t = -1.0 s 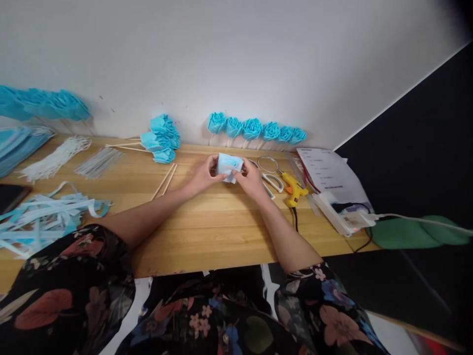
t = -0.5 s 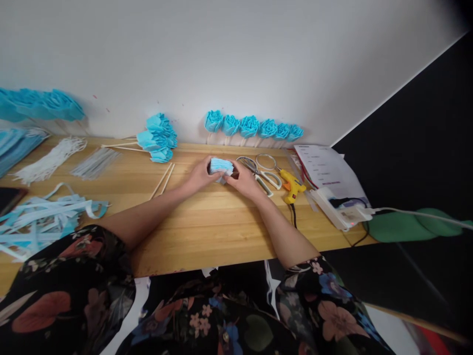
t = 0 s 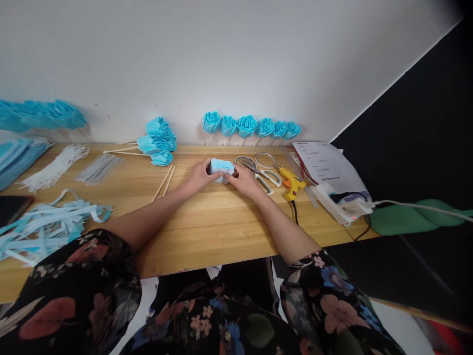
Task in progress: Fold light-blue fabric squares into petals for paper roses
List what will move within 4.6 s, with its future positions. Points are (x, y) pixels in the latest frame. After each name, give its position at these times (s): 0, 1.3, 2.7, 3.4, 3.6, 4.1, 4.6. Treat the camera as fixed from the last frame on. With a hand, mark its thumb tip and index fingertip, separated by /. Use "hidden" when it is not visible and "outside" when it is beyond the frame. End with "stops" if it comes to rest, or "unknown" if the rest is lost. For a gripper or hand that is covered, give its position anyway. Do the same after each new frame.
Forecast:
left hand: (221, 173)/(218, 167) (219, 164)/(218, 163) (220, 176)/(215, 172) (221, 179)/(214, 174) stops
right hand: (225, 176)/(224, 172) (225, 170)/(226, 169) (222, 177)/(219, 168) (225, 177)/(230, 172) (225, 177)/(230, 176) (224, 177)/(230, 177) (222, 181)/(224, 160)

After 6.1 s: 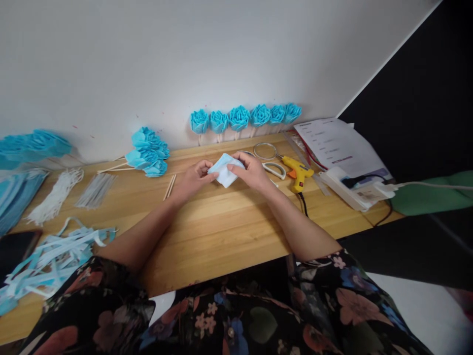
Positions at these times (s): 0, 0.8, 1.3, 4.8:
stack of light-blue fabric squares: (225, 170) (224, 176) (220, 174) (220, 182)
right hand: (227, 167)/(227, 164) (222, 173)/(222, 168) (221, 177)/(221, 172) (284, 183)/(293, 171)

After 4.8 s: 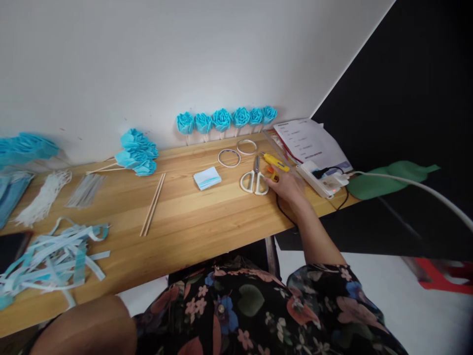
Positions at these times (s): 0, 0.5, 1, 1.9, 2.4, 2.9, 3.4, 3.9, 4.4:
yellow hot glue gun: (275, 166) (276, 156) stops
right hand: (264, 177)/(272, 166) (265, 170)/(272, 161) (234, 175)/(231, 170) (212, 176)/(212, 173) (207, 171)/(209, 168) (203, 174)/(200, 155) (207, 179)/(197, 168) (204, 177)/(200, 157) (199, 181)/(201, 148)

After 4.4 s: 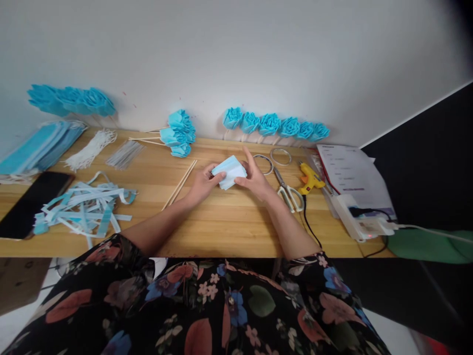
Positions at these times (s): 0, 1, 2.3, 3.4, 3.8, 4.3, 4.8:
right hand: (232, 179)/(240, 146) (231, 180)/(231, 162) (228, 180)/(228, 169) (234, 174)/(234, 173) stops

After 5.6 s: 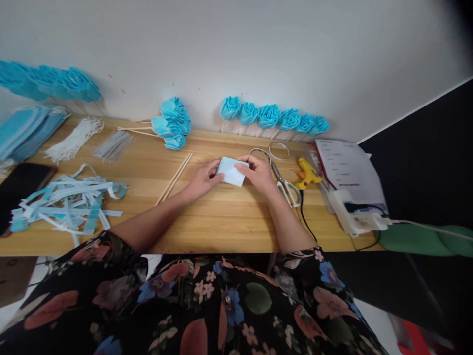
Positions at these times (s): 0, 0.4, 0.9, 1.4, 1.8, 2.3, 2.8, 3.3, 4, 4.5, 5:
stack of light-blue fabric squares: (233, 171) (228, 175) (226, 171) (223, 169) (222, 168) (224, 169) (229, 177) (230, 179) (223, 164) stops
left hand: (227, 175)/(228, 164) (226, 173)/(226, 172) (225, 170)/(224, 167) (223, 170)/(222, 169) (221, 173)/(221, 166) (221, 172)/(221, 169) (222, 177)/(223, 178) (227, 178)/(226, 179) (222, 167)/(222, 165) stops
right hand: (235, 165)/(234, 163) (229, 171)/(227, 166) (233, 169)/(233, 165) (232, 169)/(226, 159) (233, 170)/(227, 170) (242, 162)/(237, 159) (231, 171)/(227, 161) (235, 167)/(231, 162) (229, 173)/(229, 154) (232, 168)/(232, 169) (231, 169)/(233, 170)

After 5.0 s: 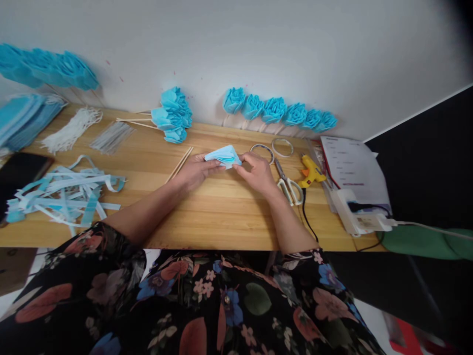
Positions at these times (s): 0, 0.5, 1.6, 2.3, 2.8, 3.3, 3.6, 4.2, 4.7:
stack of light-blue fabric squares: (224, 157) (229, 163) (229, 165) (230, 165) (227, 167) (227, 165) (227, 164) (230, 172) (232, 177)
left hand: (224, 162)/(224, 158) (227, 164)/(226, 159) (215, 145)/(224, 147) (226, 167)/(223, 144) (225, 169)/(225, 161) (228, 168)/(225, 159) (228, 165)/(227, 160) (230, 170)/(228, 170) (229, 173)/(225, 176)

